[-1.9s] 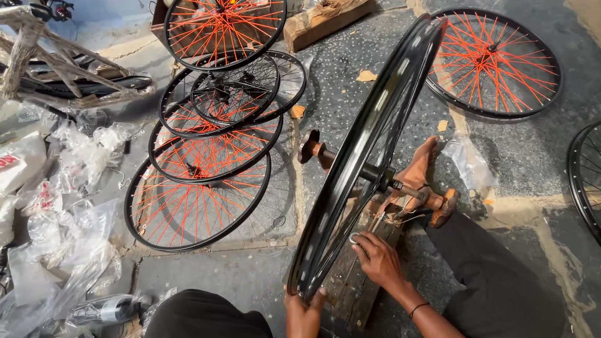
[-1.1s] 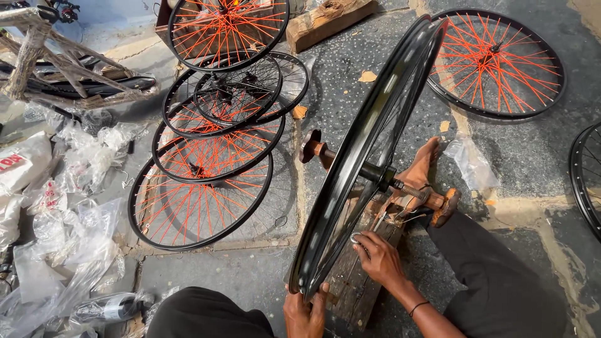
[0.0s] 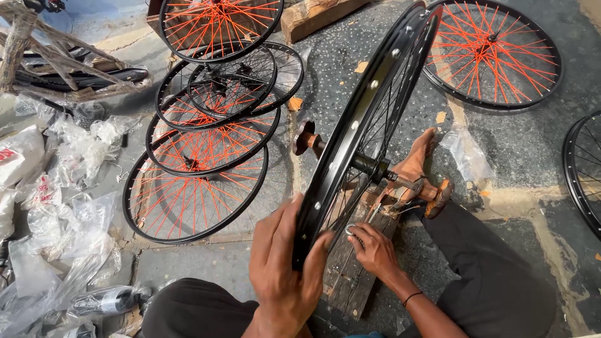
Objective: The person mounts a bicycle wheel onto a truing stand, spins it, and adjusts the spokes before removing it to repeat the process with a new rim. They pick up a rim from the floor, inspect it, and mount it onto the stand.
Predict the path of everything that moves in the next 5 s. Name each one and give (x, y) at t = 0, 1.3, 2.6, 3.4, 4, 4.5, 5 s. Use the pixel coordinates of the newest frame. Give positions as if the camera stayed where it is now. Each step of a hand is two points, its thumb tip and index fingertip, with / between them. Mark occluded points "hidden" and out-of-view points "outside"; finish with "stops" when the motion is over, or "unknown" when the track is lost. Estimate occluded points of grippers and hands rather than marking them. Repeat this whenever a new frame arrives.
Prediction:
black-spoked bicycle wheel: (362, 160) (351, 168) (356, 165) (362, 160) (362, 160) (364, 165) (364, 165)
small round metal spoke wrench: (350, 230) hidden hidden hidden hidden (412, 234) (398, 249)
left hand: (325, 235)/(298, 205) (313, 261)/(294, 226) (323, 259)/(295, 219) (323, 257)/(301, 219) (332, 232)/(294, 176) (229, 241)/(256, 237) (265, 268)/(275, 258)
right hand: (352, 238)/(352, 229) (312, 243)/(307, 216) (319, 241)/(298, 200) (305, 236)/(317, 209) (349, 208)/(344, 199) (414, 243)/(412, 241) (396, 256)/(397, 257)

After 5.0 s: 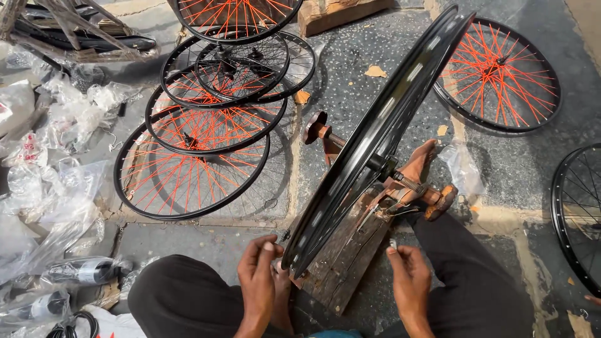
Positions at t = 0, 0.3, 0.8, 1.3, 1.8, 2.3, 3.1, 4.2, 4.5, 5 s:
small round metal spoke wrench: (393, 244) hidden hidden hidden hidden hidden hidden hidden hidden (316, 249)
left hand: (265, 247)/(275, 239) (307, 285)/(292, 252) (308, 283)/(297, 265) (305, 273)/(292, 252) (302, 268)/(293, 245) (299, 268)/(290, 254) (311, 264)/(301, 250) (307, 268)/(298, 261) (301, 271)/(292, 266) (299, 273)/(287, 240)
right hand: (390, 251)/(390, 252) (356, 256)/(363, 259) (349, 226)/(369, 240) (353, 222)/(367, 240) (363, 227)/(368, 236) (355, 220)/(367, 236) (351, 217)/(367, 236) (350, 218)/(368, 236) (350, 223)/(369, 236) (313, 267)/(324, 244)

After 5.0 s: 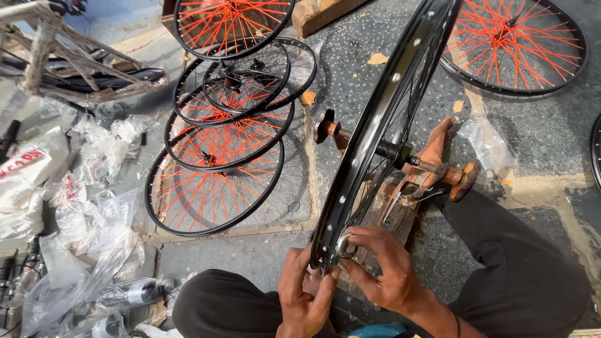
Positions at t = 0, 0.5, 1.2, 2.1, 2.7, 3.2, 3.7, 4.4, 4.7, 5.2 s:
black-spoked bicycle wheel: (380, 146) (371, 156) (374, 163) (368, 154) (357, 156) (363, 153) (362, 154) (364, 151) (361, 177) (361, 177)
small round metal spoke wrench: (345, 246) hidden hidden hidden hidden hidden hidden (373, 170) (393, 226) hidden
left hand: (332, 272)/(316, 240) (336, 254)/(312, 219) (325, 281)/(310, 223) (324, 254)/(302, 215) (315, 257)/(293, 203) (315, 256)/(293, 204) (316, 258)/(299, 221) (329, 233)/(283, 161) (282, 257)/(287, 248) unknown
right hand: (345, 264)/(352, 241) (339, 239)/(332, 211) (331, 254)/(343, 222) (336, 228)/(319, 191) (330, 237)/(344, 201) (337, 226)/(347, 197) (328, 233)/(316, 199) (364, 199)/(365, 186) (391, 232)/(390, 235) unknown

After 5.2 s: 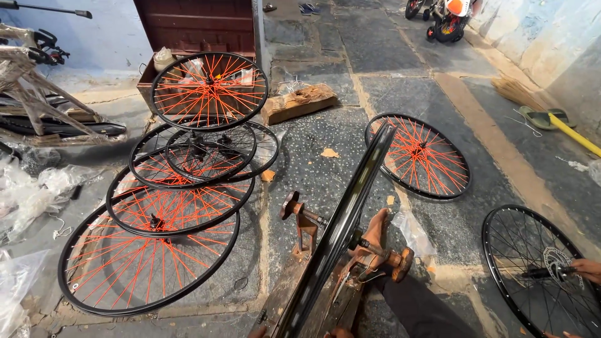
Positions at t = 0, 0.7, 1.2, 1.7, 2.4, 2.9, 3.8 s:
black-spoked bicycle wheel: (340, 233) (358, 221) (355, 207) stops
rusty orange truing stand screw knob: (402, 265) (423, 246) (417, 186) (421, 165) (485, 145) (511, 159) (545, 151)

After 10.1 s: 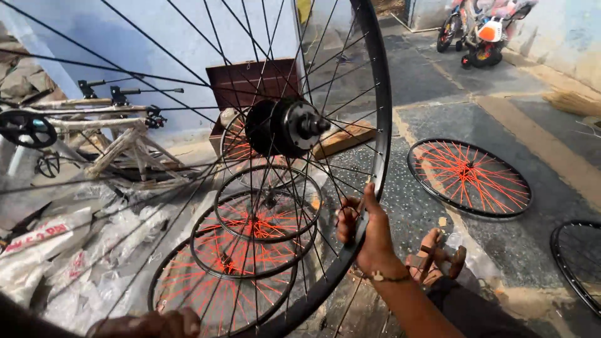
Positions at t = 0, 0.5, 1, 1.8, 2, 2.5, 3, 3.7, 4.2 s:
black-spoked bicycle wheel: (277, 128) (319, 171) (359, 212) (373, 235) (378, 252) (378, 259) (356, 209) (386, 203) (371, 201)
left hand: (134, 328)/(151, 320) (315, 211)/(328, 192) (356, 222)/(357, 217) (353, 252)/(344, 216) (357, 268)/(345, 233) (355, 266)/(334, 247) (353, 229)/(352, 225) (363, 215)/(362, 199) (362, 206)/(359, 198)
right hand: (372, 191)/(348, 203) (397, 220)/(378, 240) (440, 252)/(441, 248) (398, 242)/(399, 241) (398, 277)/(398, 281) (402, 284)/(406, 294) (406, 237)/(407, 229) (423, 257)/(419, 257) (422, 251)/(418, 250)

